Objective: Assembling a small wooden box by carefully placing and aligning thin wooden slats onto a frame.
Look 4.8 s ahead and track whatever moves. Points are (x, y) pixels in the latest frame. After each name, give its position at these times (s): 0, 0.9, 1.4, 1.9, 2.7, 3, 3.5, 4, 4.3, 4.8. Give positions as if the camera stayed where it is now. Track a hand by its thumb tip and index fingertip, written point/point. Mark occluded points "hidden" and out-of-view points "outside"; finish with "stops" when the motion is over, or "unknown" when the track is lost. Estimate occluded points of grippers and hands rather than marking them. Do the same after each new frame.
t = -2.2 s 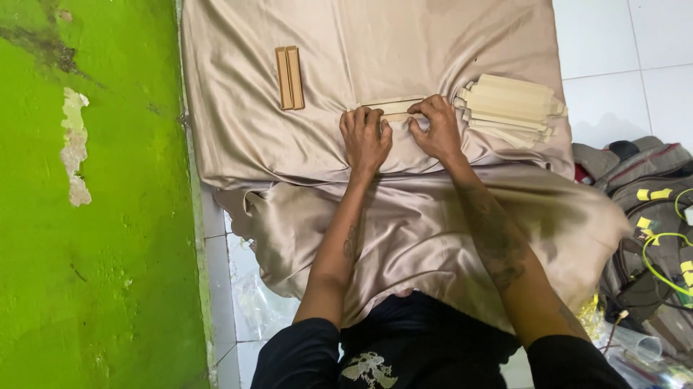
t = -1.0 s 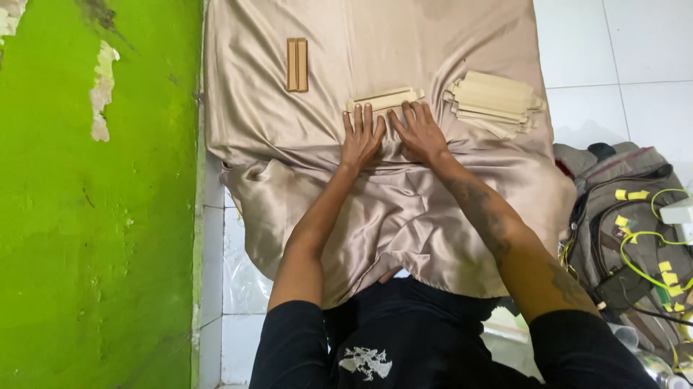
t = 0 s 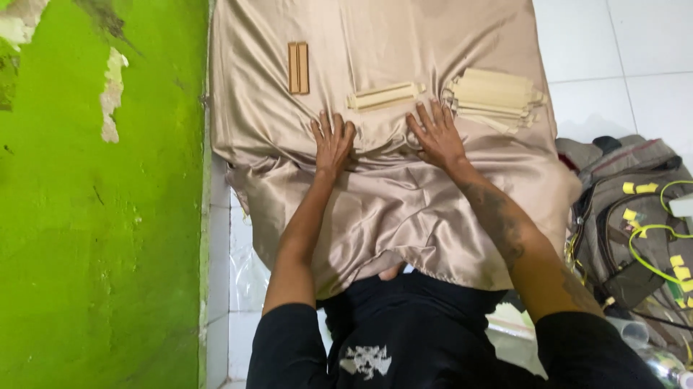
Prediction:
tan cardboard box blank: (386, 97) (386, 97) (386, 97) (386, 97) (386, 97) (386, 97) (386, 97) (386, 97) (386, 97) (400, 113)
small bunch of flat cardboard blanks: (495, 90) (554, 80) (552, 112) (551, 104) (550, 76) (524, 86) (531, 100) (535, 105) (532, 100) (543, 96)
left hand: (350, 133)/(348, 123) (251, 130)/(229, 139) (240, 132)/(218, 141) (247, 133)/(220, 138) (255, 120)/(214, 127) (222, 133)/(204, 146) (232, 139)/(208, 151) (235, 147)/(210, 159) (254, 136)/(238, 112) (384, 114)/(379, 108)
right hand: (421, 153)/(408, 116) (486, 111)/(496, 105) (575, 98)/(589, 98) (538, 122)/(555, 122) (540, 84)/(546, 93) (519, 92)/(548, 84) (523, 106)/(554, 96) (528, 114)/(557, 103) (524, 109)/(556, 92) (407, 122)/(410, 102)

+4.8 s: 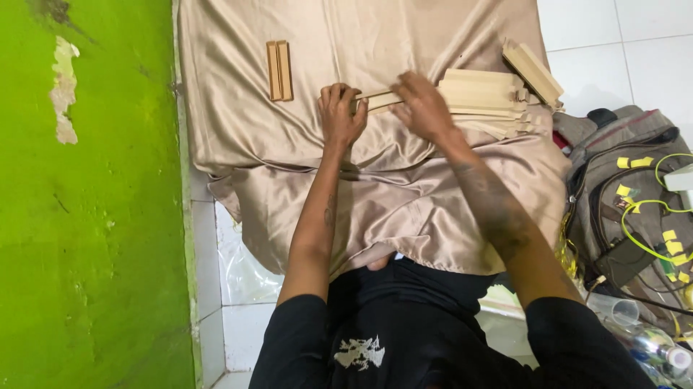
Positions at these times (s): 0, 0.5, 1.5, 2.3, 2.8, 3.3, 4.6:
tan cardboard box blank: (379, 99) (377, 93) (370, 98) (371, 98) (368, 97) (366, 106) (362, 87)
small bunch of flat cardboard blanks: (533, 73) (524, 62) (481, 75) stops
left hand: (365, 100)/(360, 93) (356, 96)/(353, 91) (357, 97)/(355, 94) (356, 93)/(350, 84) (362, 104)/(356, 99) (357, 101)/(355, 100) (368, 108)/(366, 90)
right hand: (390, 107)/(392, 84) (525, 83)/(539, 45) (373, 116)/(371, 103) (381, 108)/(376, 91) (382, 104)/(380, 95) (385, 100)/(383, 97) (370, 108)/(370, 89)

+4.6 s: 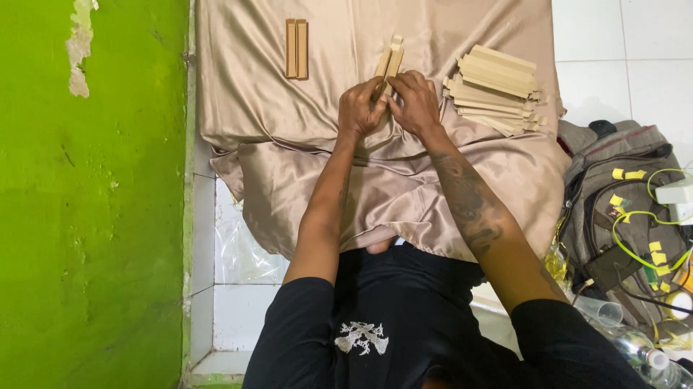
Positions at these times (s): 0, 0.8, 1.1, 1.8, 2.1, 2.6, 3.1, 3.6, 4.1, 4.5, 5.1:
tan cardboard box blank: (387, 69) (387, 71) (391, 74) (390, 86) (388, 86) (389, 91) (389, 87) (376, 84) (356, 88) stops
right hand: (385, 96)/(387, 77) (392, 97)/(393, 86) (402, 91)/(398, 88) (399, 91)/(402, 77) (396, 89)/(399, 89) (397, 88)/(398, 88) (405, 89)/(403, 83) (401, 90)/(407, 80) (398, 93)/(393, 79) (397, 94)/(393, 86) (396, 88)/(399, 89)

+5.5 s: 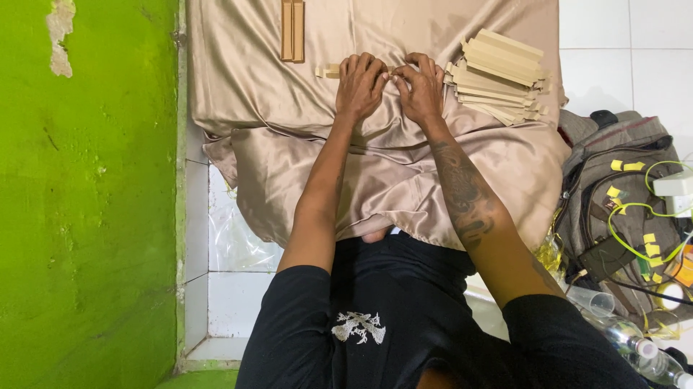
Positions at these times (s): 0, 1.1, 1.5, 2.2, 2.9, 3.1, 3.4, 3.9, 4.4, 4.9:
tan cardboard box blank: (354, 71) (356, 68) (382, 70) (386, 73) (386, 65) (388, 63) (392, 60) (387, 50) (380, 51) (378, 49)
left hand: (386, 73)/(382, 73) (379, 77)/(367, 61) (387, 75)/(381, 66) (388, 76)/(382, 72) (382, 82)/(377, 70) (380, 85)/(383, 69) (382, 85)/(391, 74) (383, 85)/(382, 77) stops
right hand: (394, 77)/(393, 75) (403, 74)/(405, 64) (419, 63)/(416, 63) (395, 79)/(406, 66) (392, 85)/(384, 65) (391, 78)/(389, 58) (394, 76)/(392, 70) (392, 84)/(386, 65) (396, 79)/(392, 67) (394, 77)/(393, 73)

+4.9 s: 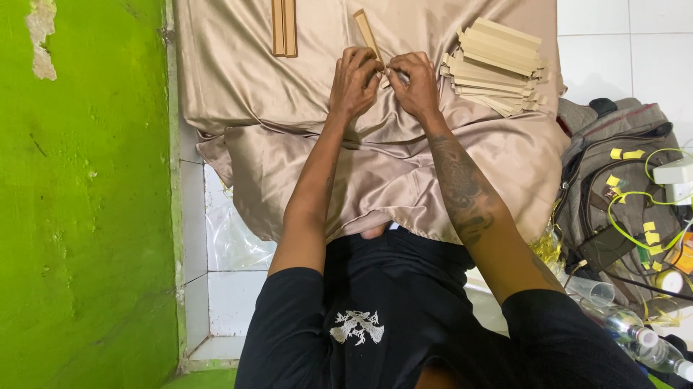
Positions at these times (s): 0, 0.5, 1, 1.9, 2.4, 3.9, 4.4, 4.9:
tan cardboard box blank: (370, 41) (362, 47) (356, 53) (356, 58) (367, 62) (377, 59) stops
left hand: (378, 75)/(380, 71) (381, 73)/(378, 69) (382, 70)/(381, 64) (380, 69)/(377, 67) (377, 66)/(376, 63) (369, 68)/(363, 57) (348, 66)/(348, 60) (347, 70)/(349, 64)
right hand: (387, 70)/(386, 66) (386, 75)/(386, 75) (385, 72)/(386, 70) (390, 70)/(390, 70) (409, 55)/(406, 54) (399, 66)/(402, 63) (398, 64)/(404, 60) (404, 69)/(399, 59)

